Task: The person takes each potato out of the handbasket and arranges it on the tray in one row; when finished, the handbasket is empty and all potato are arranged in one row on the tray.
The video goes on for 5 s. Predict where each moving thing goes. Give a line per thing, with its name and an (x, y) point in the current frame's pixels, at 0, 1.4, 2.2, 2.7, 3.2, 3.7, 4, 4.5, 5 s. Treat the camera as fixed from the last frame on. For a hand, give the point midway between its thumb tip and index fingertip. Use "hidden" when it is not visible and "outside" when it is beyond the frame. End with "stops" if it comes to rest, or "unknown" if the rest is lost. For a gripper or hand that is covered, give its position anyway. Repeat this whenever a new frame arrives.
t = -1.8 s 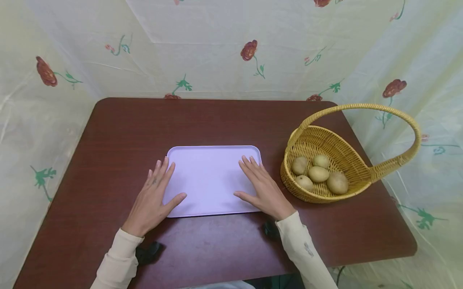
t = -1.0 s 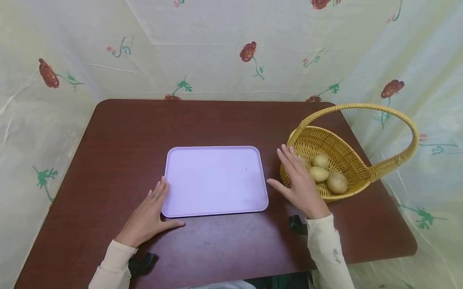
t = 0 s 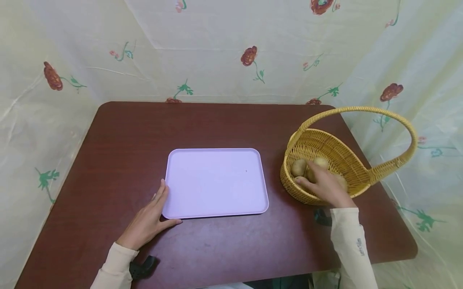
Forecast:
kidney-shaped brown potato: (298, 168) (263, 161) (247, 177) (250, 177) stops
round speckled potato: (300, 182) (300, 182) (300, 182) (300, 182) (300, 182) (300, 182) (300, 182) (302, 185) (300, 165)
right hand: (299, 170) (262, 167) (243, 181) (245, 182) (247, 182) (292, 166) (297, 176) (298, 184) (297, 165)

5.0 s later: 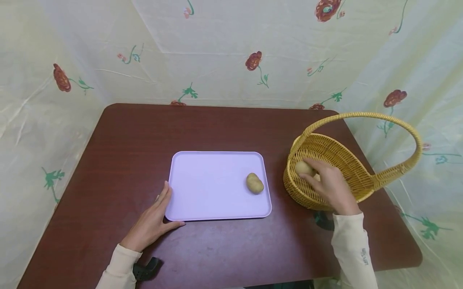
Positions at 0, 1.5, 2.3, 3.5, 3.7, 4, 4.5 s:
round speckled potato: (304, 169) (236, 182) stops
right hand: (300, 169) (231, 182) (231, 183) (234, 181) (249, 176) (299, 167) (332, 174)

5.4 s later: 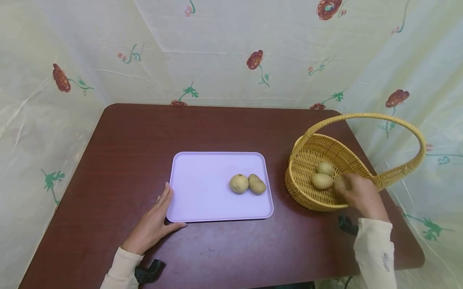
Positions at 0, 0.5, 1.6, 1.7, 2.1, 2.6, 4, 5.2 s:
large brown potato: (342, 185) (278, 163) (216, 185) stops
right hand: (340, 183) (277, 165) (210, 187) (210, 187) (212, 188) (211, 188) (323, 164) (317, 178)

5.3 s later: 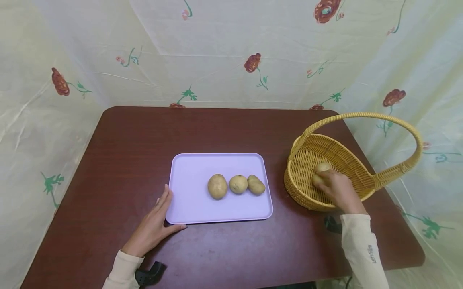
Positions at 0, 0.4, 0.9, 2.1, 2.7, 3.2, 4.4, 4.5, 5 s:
oval yellow potato: (319, 180) (318, 180) (274, 157) (194, 191) stops
right hand: (316, 178) (315, 177) (272, 163) (189, 196) (191, 195) (192, 195) (193, 190) (201, 184) (282, 165)

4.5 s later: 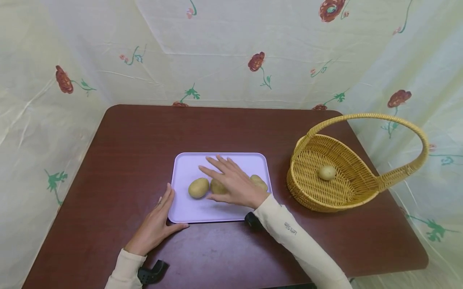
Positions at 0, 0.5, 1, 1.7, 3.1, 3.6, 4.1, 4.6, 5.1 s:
small pale potato: (327, 173) (327, 173) (327, 173) (327, 173) (304, 166) (204, 177) (173, 190) (178, 193) (180, 193)
right hand: (203, 184) (286, 165) (336, 152) (321, 156) (297, 167) (198, 181) (167, 194) (172, 197) (172, 196)

